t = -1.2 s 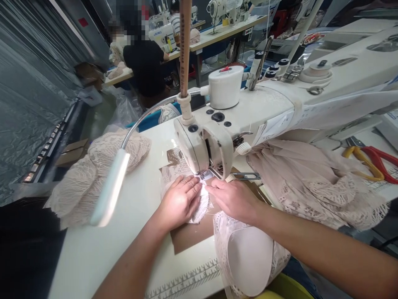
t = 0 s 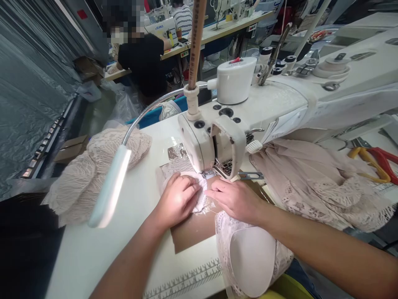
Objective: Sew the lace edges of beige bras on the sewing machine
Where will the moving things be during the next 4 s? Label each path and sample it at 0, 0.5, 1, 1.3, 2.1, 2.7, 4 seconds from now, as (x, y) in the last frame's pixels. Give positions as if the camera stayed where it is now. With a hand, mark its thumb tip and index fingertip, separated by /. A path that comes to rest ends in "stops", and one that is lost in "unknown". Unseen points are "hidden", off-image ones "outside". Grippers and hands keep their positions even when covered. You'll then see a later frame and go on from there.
beige lace bra cup: (185, 187) (184, 186) (184, 185) (183, 185) (184, 186) (181, 187) (176, 199)
left hand: (197, 195)/(201, 189) (198, 199)/(207, 192) (199, 198)/(206, 191) (202, 195)/(207, 189) (205, 196)/(206, 184) (203, 195)/(205, 185) (166, 196)/(166, 183)

